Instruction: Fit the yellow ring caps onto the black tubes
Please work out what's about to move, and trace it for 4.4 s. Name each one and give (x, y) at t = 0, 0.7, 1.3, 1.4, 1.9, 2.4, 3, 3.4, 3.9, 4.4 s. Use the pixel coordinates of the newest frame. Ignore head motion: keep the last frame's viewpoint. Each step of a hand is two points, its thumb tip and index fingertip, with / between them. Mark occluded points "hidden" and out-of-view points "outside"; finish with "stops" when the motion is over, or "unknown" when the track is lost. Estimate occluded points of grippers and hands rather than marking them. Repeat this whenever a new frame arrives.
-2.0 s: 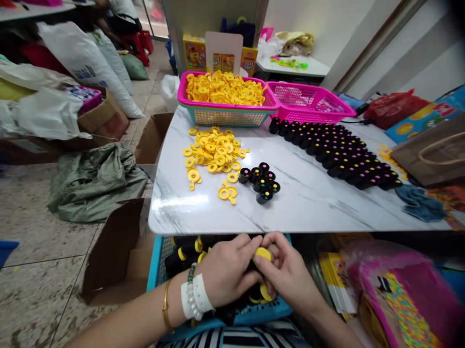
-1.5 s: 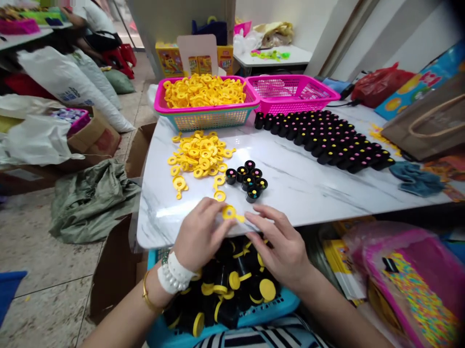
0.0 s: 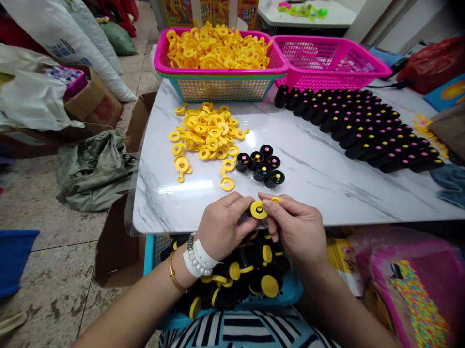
yellow ring cap: (259, 210) (257, 207) (260, 211) (260, 213) (262, 218) (259, 222) hidden hidden hidden hidden
black tube: (251, 213) (254, 215) (254, 216) (253, 216) (255, 222) (252, 228) hidden hidden hidden hidden
yellow ring cap: (227, 184) (227, 184) (227, 184) (227, 184) (227, 184) (227, 184) (226, 186) (263, 217) (272, 225) (237, 205)
black tube: (243, 161) (243, 161) (243, 161) (243, 161) (243, 161) (243, 161) (243, 161) (243, 161) (234, 190) (229, 210)
left hand: (255, 217)/(257, 208) (261, 214)/(259, 200) (261, 218)/(261, 206) (261, 221)/(263, 209) (264, 226)/(267, 214) (263, 227)/(261, 214) (230, 197)/(229, 191) (259, 215)/(259, 216) (240, 192)/(239, 179) (235, 215)/(238, 205)
right hand: (265, 202)/(258, 198) (261, 202)/(255, 201) (272, 204)/(265, 213) (282, 203)/(273, 217) (264, 214)/(270, 215) (257, 216)/(264, 215) (264, 262)/(257, 254) (279, 220)/(267, 215) (277, 229)/(268, 226) (234, 207)/(240, 205)

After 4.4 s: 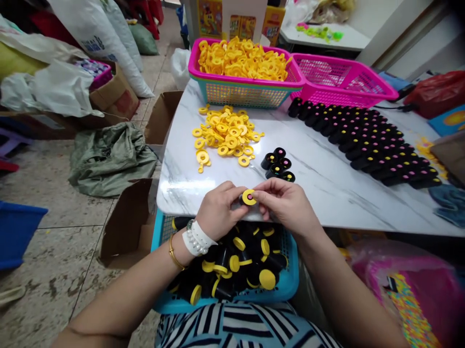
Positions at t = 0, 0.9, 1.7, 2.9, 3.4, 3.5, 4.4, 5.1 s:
yellow ring cap: (249, 197) (249, 196) (254, 235) hidden hidden hidden hidden hidden
black tube: (243, 200) (244, 200) (247, 241) hidden hidden hidden hidden hidden
yellow ring cap: hidden hidden hidden (300, 193) (294, 191) (296, 193) (279, 197) (278, 198)
black tube: (288, 178) (288, 178) (288, 178) (288, 178) (274, 190) (274, 192) (271, 200) (270, 202)
left hand: (248, 204)/(251, 197) (252, 206)/(254, 191) (259, 247)/(263, 226) (288, 192)/(279, 191) (281, 197)/(277, 185) (280, 199)/(278, 187) (278, 205)/(277, 194) (278, 205)/(276, 195)
right hand: (251, 194)/(254, 195) (264, 193)/(262, 191) (253, 226)/(258, 226) (302, 193)/(298, 196) (300, 191)/(289, 192) (300, 193)/(288, 190) (285, 190)/(280, 192) (284, 193)/(285, 195)

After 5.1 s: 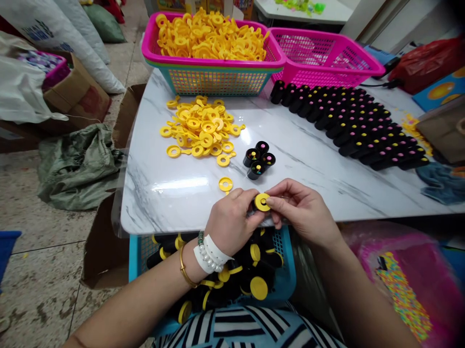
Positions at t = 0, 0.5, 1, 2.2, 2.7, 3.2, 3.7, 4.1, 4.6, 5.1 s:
yellow ring cap: (225, 185) (225, 185) (225, 185) (234, 188) (257, 195) (283, 205) (263, 210) (264, 214) (266, 202) (267, 232)
black tube: (256, 170) (256, 170) (256, 170) (256, 170) (256, 170) (256, 170) (253, 167) (245, 178) (240, 198) (242, 200)
left hand: (263, 209)/(260, 198) (265, 196)/(261, 206) (271, 212)/(265, 197) (234, 196)/(234, 193) (265, 184)/(249, 173) (253, 179)/(243, 175) (252, 177)/(248, 168) (253, 184)/(245, 173) (248, 206)/(241, 194) (248, 209)/(240, 198)
right hand: (267, 199)/(269, 198) (264, 194)/(269, 194) (283, 200)/(274, 195) (266, 209)/(260, 198) (249, 225)/(247, 228) (282, 197)/(280, 199) (265, 186)/(261, 170) (266, 206)/(256, 191) (281, 210)/(265, 203) (276, 229)/(265, 225)

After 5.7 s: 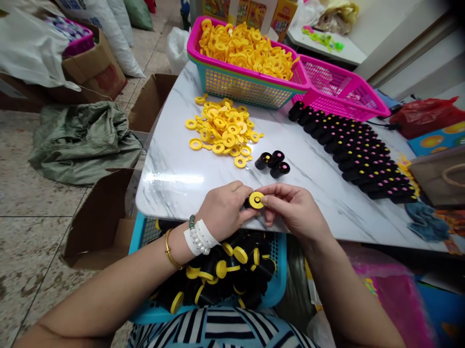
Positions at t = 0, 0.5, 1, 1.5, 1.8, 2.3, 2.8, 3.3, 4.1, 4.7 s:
yellow ring cap: (256, 200) (258, 199) (258, 202) (258, 199) (256, 203) (257, 241) hidden hidden hidden hidden
black tube: (249, 203) (251, 201) (251, 203) (252, 205) (251, 208) (251, 251) hidden hidden hidden hidden
yellow ring cap: hidden hidden hidden hidden hidden (243, 160) (248, 180) (280, 208) (261, 197) (264, 193)
black tube: (263, 160) (263, 160) (263, 160) (263, 160) (263, 160) (263, 160) (263, 160) (263, 159) (248, 197) hidden
left hand: (258, 209)/(253, 199) (259, 208)/(253, 199) (261, 196)/(255, 202) (260, 207)/(260, 197) (257, 209)/(259, 201) (256, 263)/(253, 238) (250, 186)/(246, 177) (268, 170)/(265, 151) (257, 205)/(256, 200) (263, 194)/(267, 197)
right hand: (260, 198)/(256, 196) (261, 197)/(256, 195) (260, 196)/(265, 196) (276, 205)/(267, 196) (261, 200)/(256, 193) (257, 248)/(252, 232) (282, 214)/(274, 207) (277, 204)/(271, 192) (262, 189)/(264, 191) (262, 189)/(265, 192)

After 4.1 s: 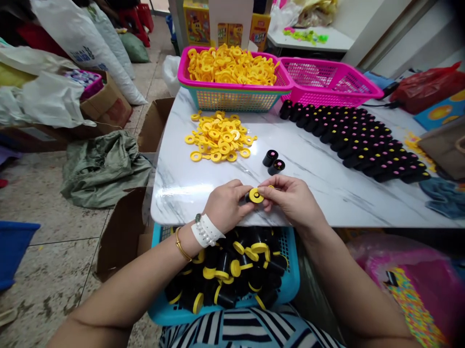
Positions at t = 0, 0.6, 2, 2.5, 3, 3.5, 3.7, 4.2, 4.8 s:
yellow ring cap: (256, 195) (258, 191) (255, 198) (256, 224) hidden hidden hidden hidden hidden
black tube: (249, 197) hidden (250, 201) (247, 227) hidden hidden hidden hidden hidden
yellow ring cap: hidden hidden hidden hidden hidden (284, 198) (290, 189) (299, 190) (256, 198)
black tube: (270, 158) (270, 158) (270, 158) (270, 158) (270, 158) (270, 158) (270, 158) (254, 172) (250, 200)
left hand: (257, 203)/(256, 199) (259, 193)/(265, 195) (257, 206)/(254, 202) (261, 236)/(251, 223) (233, 167)/(229, 165) (283, 192)/(277, 197) (267, 167)/(265, 156) (254, 180)/(255, 171) (256, 206)/(259, 203)
right hand: (257, 188)/(261, 190) (257, 187)/(262, 190) (255, 196)/(252, 190) (254, 221)/(251, 215) (274, 208)/(271, 207) (291, 190)/(282, 186) (291, 190)/(286, 181) (298, 193)/(293, 190) (257, 193)/(264, 194)

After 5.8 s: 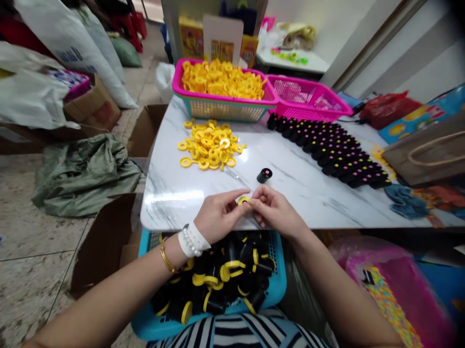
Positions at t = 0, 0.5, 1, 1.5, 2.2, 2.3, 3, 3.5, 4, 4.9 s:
yellow ring cap: (244, 201) (248, 203) (249, 201) (249, 201) (249, 200) (248, 204) (283, 241) (271, 241) hidden hidden
black tube: (240, 205) (244, 207) (243, 205) (244, 205) (243, 204) (243, 208) (277, 236) (266, 246) hidden hidden
blue plastic basket: (209, 278) (209, 278) (209, 278) (209, 278) (209, 278) (209, 278) (209, 278) (209, 278) (210, 297) (224, 287)
left hand: (251, 205)/(251, 194) (250, 210)/(247, 200) (245, 209)/(246, 200) (246, 209)/(246, 201) (245, 208)/(252, 194) (246, 208)/(252, 196) (247, 266)/(252, 234) (212, 272)/(222, 245) (143, 288)/(121, 263) (217, 305)/(223, 276)
right hand: (247, 198)/(253, 201) (265, 211)/(261, 204) (255, 222)/(250, 214) (257, 196)/(251, 191) (253, 213)/(247, 195) (248, 203)/(247, 196) (276, 249)/(277, 233) (277, 247)/(281, 230) (273, 266)/(268, 257) (291, 281)/(286, 263)

